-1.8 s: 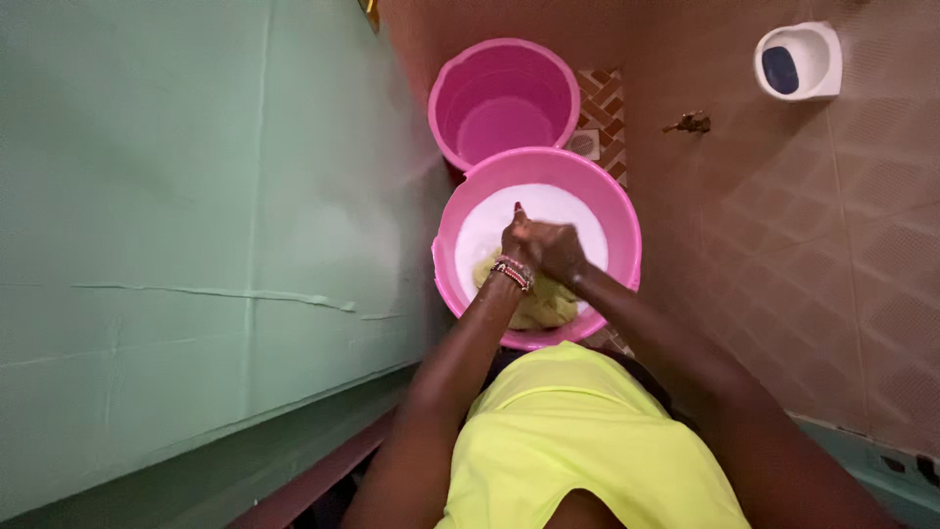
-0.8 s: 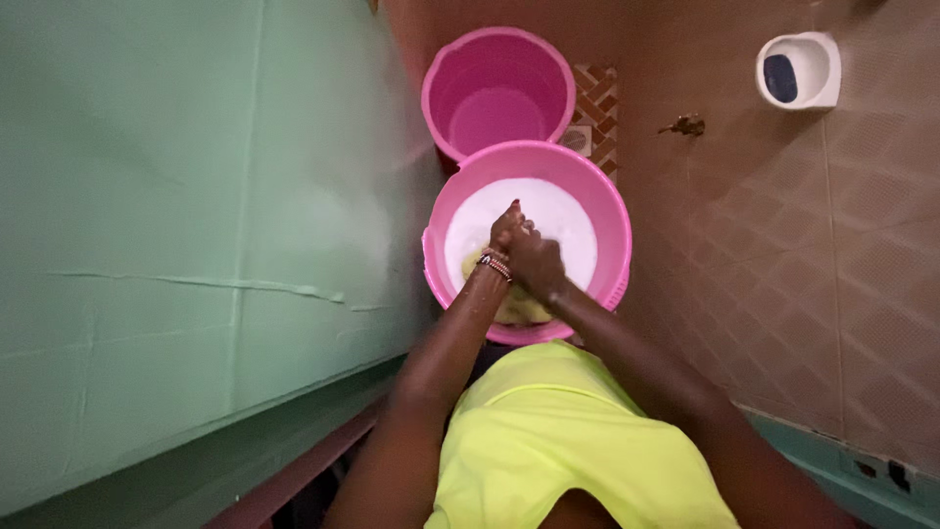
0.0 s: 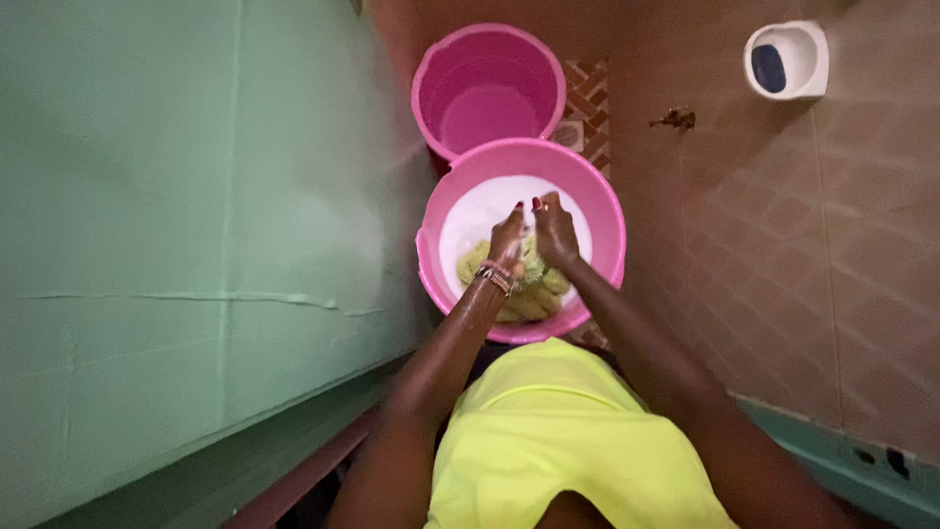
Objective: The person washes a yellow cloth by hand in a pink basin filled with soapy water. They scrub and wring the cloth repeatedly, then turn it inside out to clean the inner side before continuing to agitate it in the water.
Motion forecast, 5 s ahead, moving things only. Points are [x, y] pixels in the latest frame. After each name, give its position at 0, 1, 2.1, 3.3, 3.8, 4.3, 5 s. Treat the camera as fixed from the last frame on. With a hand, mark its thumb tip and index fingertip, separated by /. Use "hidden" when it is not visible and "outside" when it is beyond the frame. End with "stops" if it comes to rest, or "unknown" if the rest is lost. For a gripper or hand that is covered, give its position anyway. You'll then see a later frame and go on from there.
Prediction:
yellow cloth: [529, 288] [538, 260] [526, 269] [528, 301] [524, 300] [508, 275] [515, 274]
left hand: [525, 205]/[531, 212] [536, 229]/[530, 213] [501, 209]/[529, 217] [505, 243]/[520, 250] [504, 245]/[518, 248] [551, 268]/[555, 273] [524, 262]/[530, 264]
right hand: [533, 211]/[537, 228] [573, 220]/[564, 224] [493, 230]/[506, 222] [513, 275]/[508, 257] [494, 254]/[509, 243] [521, 260]/[539, 223] [498, 291]/[506, 277]

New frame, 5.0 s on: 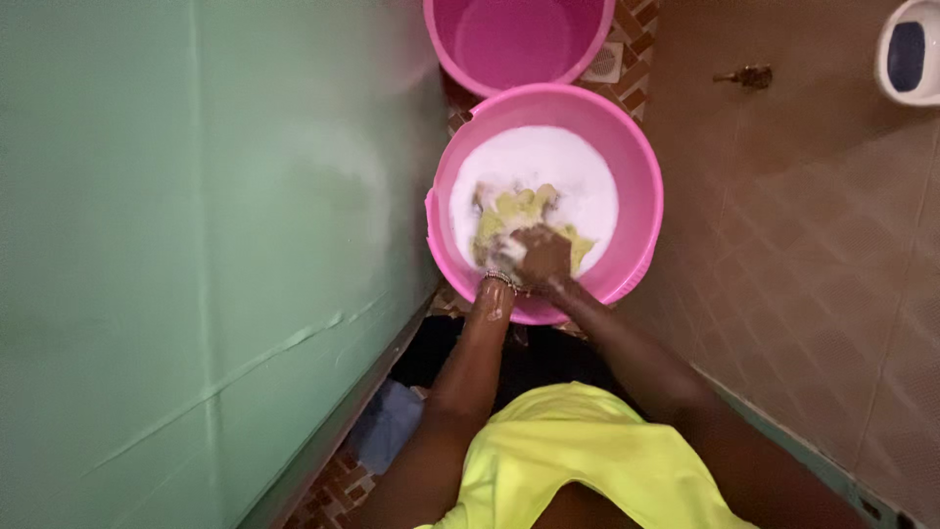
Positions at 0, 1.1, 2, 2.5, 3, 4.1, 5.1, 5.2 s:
yellow cloth: [517, 228] [569, 232] [548, 209] [557, 217] [545, 212] [548, 222] [552, 230] [548, 235]
left hand: [529, 213]/[534, 211] [531, 255]/[543, 255] [530, 230]/[530, 225] [535, 207]/[538, 207] [571, 257]/[566, 247] [566, 246]/[563, 240] [552, 237]/[552, 241] [545, 224]/[546, 229]
right hand: [497, 252]/[507, 233] [647, 193]/[606, 176] [534, 245]/[546, 209] [522, 232]/[544, 200] [544, 223]/[568, 193] [561, 224]/[569, 194] [549, 222]/[554, 205] [542, 233]/[555, 200]

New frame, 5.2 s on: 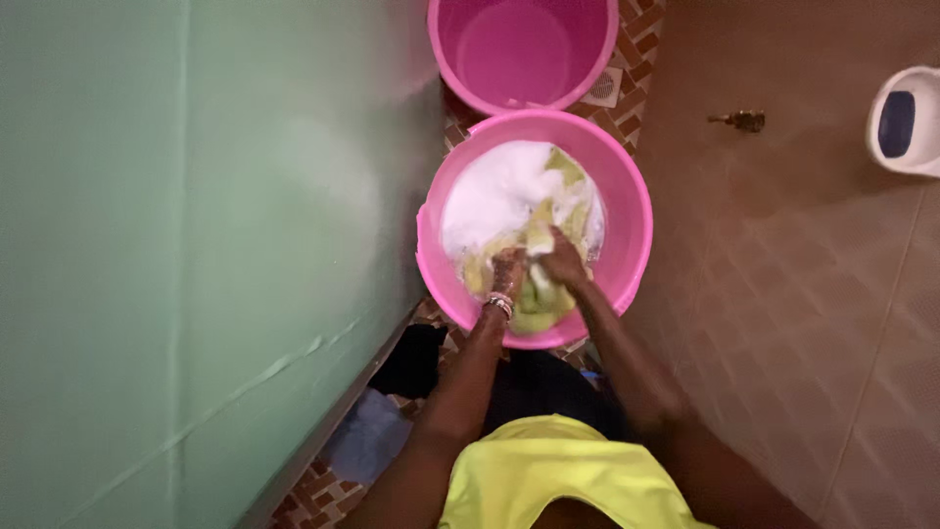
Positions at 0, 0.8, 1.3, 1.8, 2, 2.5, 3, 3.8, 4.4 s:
yellow cloth: [535, 259] [542, 251] [539, 263] [546, 274] [525, 290] [552, 276] [521, 260] [545, 276] [499, 253]
left hand: [532, 247]/[532, 250] [545, 250]/[549, 254] [495, 205]/[512, 220] [497, 200]/[502, 219] [499, 204]/[502, 222] [500, 209]/[502, 224] [495, 224]/[514, 227] [484, 221]/[497, 220] [542, 274]/[527, 254]
right hand: [529, 258]/[543, 224] [557, 217]/[534, 218] [501, 257]/[509, 242] [469, 258]/[477, 254] [503, 209]/[502, 219] [478, 246]/[486, 256] [511, 242]/[524, 222] [452, 263]/[461, 247] [509, 247]/[518, 241]

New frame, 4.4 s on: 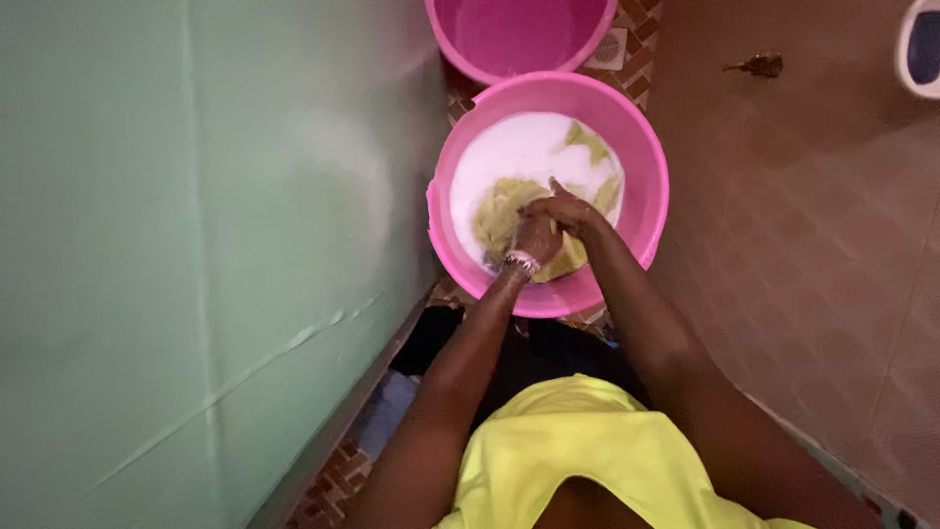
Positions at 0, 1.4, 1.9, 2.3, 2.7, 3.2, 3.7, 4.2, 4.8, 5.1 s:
yellow cloth: [517, 213] [530, 233] [522, 234] [538, 250] [561, 233] [539, 232] [543, 227] [538, 222] [556, 221] [532, 228]
left hand: [562, 232]/[546, 215] [515, 250]/[509, 251] [519, 230]/[521, 236] [565, 267]/[559, 269] [522, 240]/[525, 246] [564, 258]/[559, 266] [557, 274]/[558, 267] [557, 231]/[559, 236] [573, 231]/[577, 217] [545, 201]/[552, 197]
right hand: [527, 205]/[536, 200] [540, 211]/[553, 202] [517, 222]/[534, 236] [523, 229]/[539, 187] [511, 255]/[512, 244] [540, 212]/[556, 223] [553, 233]/[564, 222] [564, 256]/[568, 256] [594, 154]/[580, 161] [516, 213]/[525, 196]

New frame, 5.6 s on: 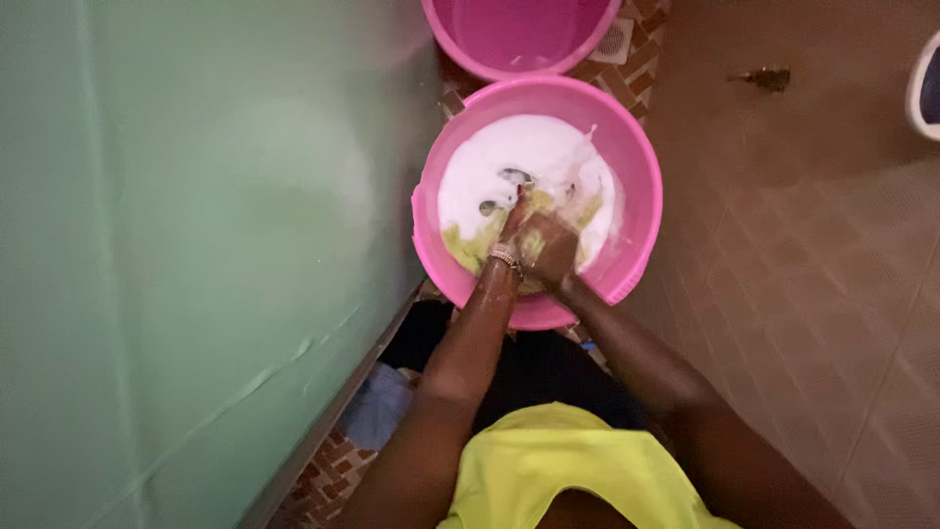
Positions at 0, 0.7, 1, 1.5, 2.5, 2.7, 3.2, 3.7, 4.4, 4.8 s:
yellow cloth: [529, 232] [515, 234] [521, 230] [505, 228] [497, 215] [494, 223] [508, 221] [498, 241] [520, 241] [511, 238]
left hand: [530, 190]/[542, 193] [555, 206]/[555, 215] [520, 195]/[527, 205] [507, 222]/[511, 224] [505, 236]/[504, 238] [509, 259]/[502, 252] [483, 235]/[494, 249] [500, 251]/[509, 256] [519, 250]/[522, 250] [500, 242]/[489, 244]
right hand: [515, 225]/[523, 217] [548, 221]/[565, 198] [498, 278]/[489, 241] [534, 211]/[542, 212] [524, 205]/[533, 203] [518, 215]/[532, 218] [493, 263]/[503, 242] [507, 234]/[523, 225] [562, 275]/[556, 270] [514, 262]/[531, 250]

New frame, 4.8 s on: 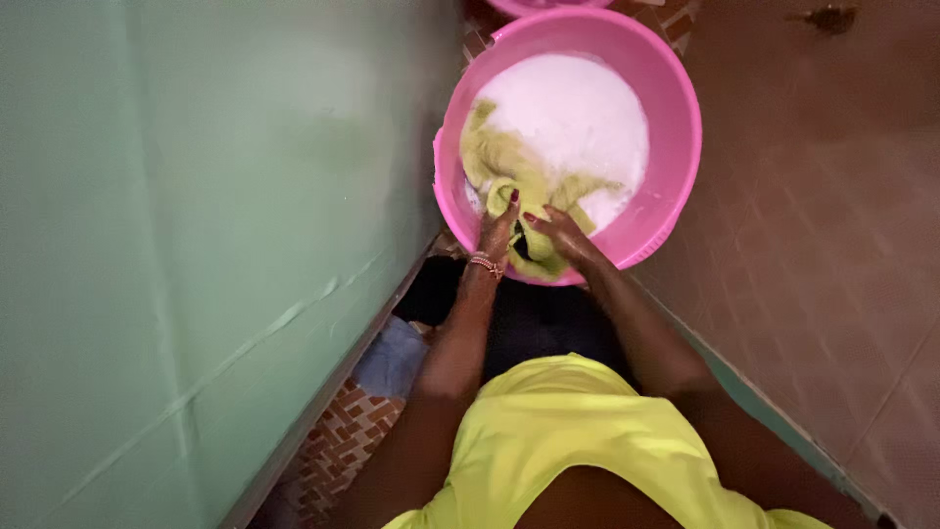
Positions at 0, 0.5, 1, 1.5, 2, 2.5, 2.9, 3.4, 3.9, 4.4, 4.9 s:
yellow cloth: [526, 194] [569, 210] [560, 196] [560, 193] [555, 202] [557, 207] [562, 209] [556, 197] [528, 182] [530, 160] [520, 176]
left hand: [515, 197]/[503, 201] [534, 178]/[549, 171] [539, 181]/[545, 177] [598, 225]/[580, 205] [539, 209]/[542, 190] [543, 243]/[530, 234] [535, 201]/[531, 194] [527, 196]/[536, 198] [552, 224]/[561, 216] [530, 155]/[545, 160] [510, 201]/[520, 205]
right hand: [529, 218]/[546, 208] [651, 195]/[612, 181] [625, 189]/[638, 178] [573, 228]/[575, 212] [562, 245]/[562, 216] [606, 234]/[606, 234] [582, 254]/[579, 238] [635, 226]/[631, 223] [529, 160]/[536, 137] [544, 210]/[540, 187] [544, 201]/[552, 207]

